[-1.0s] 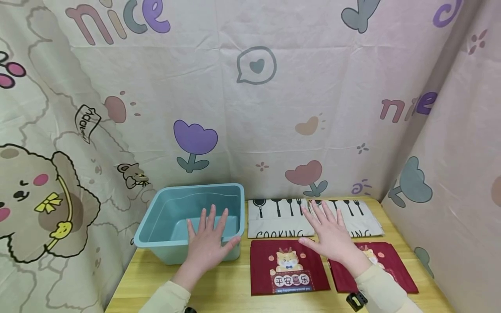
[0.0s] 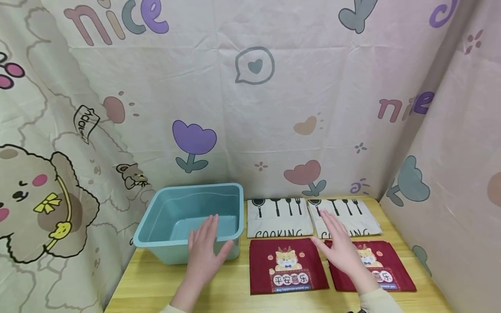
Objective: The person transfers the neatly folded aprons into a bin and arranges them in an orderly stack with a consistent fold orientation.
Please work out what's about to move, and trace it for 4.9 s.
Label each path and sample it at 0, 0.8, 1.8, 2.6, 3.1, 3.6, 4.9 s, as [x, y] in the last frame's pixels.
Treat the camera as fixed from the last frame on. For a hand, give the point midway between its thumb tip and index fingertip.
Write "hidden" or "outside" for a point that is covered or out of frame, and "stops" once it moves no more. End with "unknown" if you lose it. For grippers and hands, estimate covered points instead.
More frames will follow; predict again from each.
left hand: [219, 230] [225, 239] [249, 252] [247, 260] [247, 263] [251, 260] [245, 260]
right hand: [313, 226] [316, 237] [316, 246] [316, 253] stops

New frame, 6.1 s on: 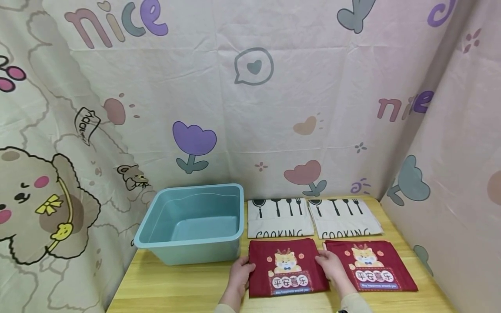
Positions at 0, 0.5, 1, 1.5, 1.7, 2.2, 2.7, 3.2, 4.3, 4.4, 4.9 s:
folded red apron with cat print: [287, 267] [287, 268] [291, 263] [295, 253] [298, 249] [301, 241] [296, 235] [285, 231] [263, 232] [260, 233] [249, 235]
left hand: [247, 263] [246, 263] [247, 259] [250, 250] [252, 247] [254, 237] [248, 231] [236, 226] [214, 228] [212, 228] [202, 230]
right hand: [314, 257] [315, 258] [319, 253] [325, 245] [328, 240] [331, 231] [329, 224] [318, 221] [297, 221] [295, 221] [283, 223]

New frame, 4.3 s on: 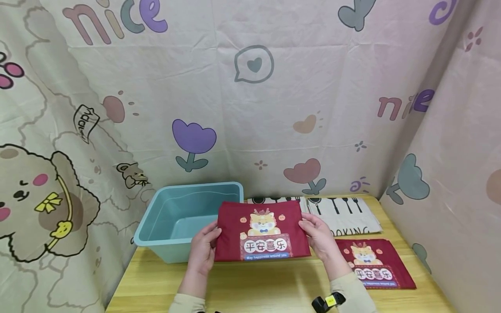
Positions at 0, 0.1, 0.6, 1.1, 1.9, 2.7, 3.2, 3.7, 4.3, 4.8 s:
folded red apron with cat print: [262, 230] [259, 231] [249, 233] [240, 231] [225, 227] [212, 219] [205, 217] [201, 214] [197, 212] [195, 209]
left hand: [214, 226] [212, 226] [202, 228] [193, 227] [176, 223] [162, 217] [157, 216] [154, 214] [152, 211] unknown
right hand: [297, 219] [294, 219] [283, 221] [274, 219] [258, 214] [245, 206] [239, 204] [234, 200] [229, 198] [228, 196]

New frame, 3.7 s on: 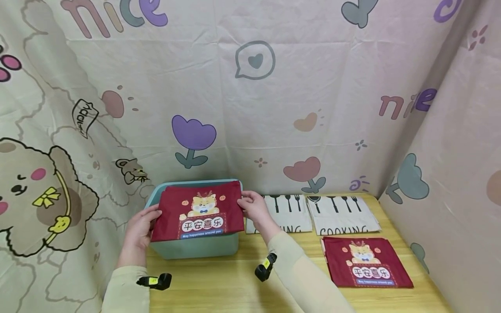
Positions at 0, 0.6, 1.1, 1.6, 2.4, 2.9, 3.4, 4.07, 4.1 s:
folded red apron with cat print: [200, 210] [196, 209] [193, 206] [192, 207] [194, 207] [194, 209] [205, 226] stops
right hand: [233, 197] [229, 195] [227, 193] [226, 193] [224, 194] [224, 192] [230, 188] [230, 195] [231, 195]

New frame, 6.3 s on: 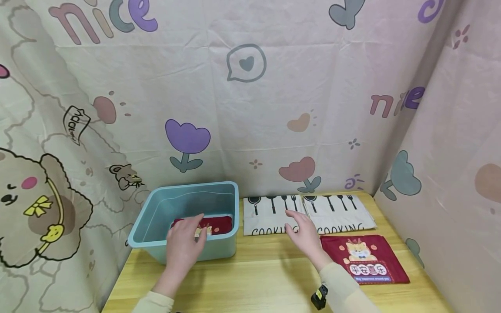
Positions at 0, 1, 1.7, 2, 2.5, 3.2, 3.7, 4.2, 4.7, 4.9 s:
folded red apron with cat print: [363, 259] [363, 259] [363, 259] [363, 259] [362, 260] [360, 260] [349, 260] [335, 260] [320, 260] [313, 259]
left hand: [198, 225] [231, 229] [251, 231] [261, 237] [264, 246] [263, 252] [264, 255] [266, 258] stops
right hand: [282, 220] [313, 233] [345, 242] [357, 244] [362, 253] [358, 258] [347, 258] [332, 258] [317, 258] [310, 258]

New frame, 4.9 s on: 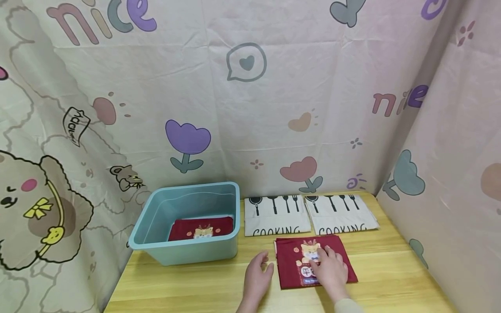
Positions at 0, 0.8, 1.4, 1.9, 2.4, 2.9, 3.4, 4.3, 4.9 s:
folded red apron with cat print: [315, 261] [296, 262] [295, 262] [295, 262] [295, 262] [296, 262] [296, 263] [293, 263] [291, 261]
left hand: [266, 261] [260, 262] [253, 260] stops
right hand: [312, 259] [292, 260] [313, 251] [324, 251] [324, 255] [324, 257] [323, 258] [320, 257] [316, 257]

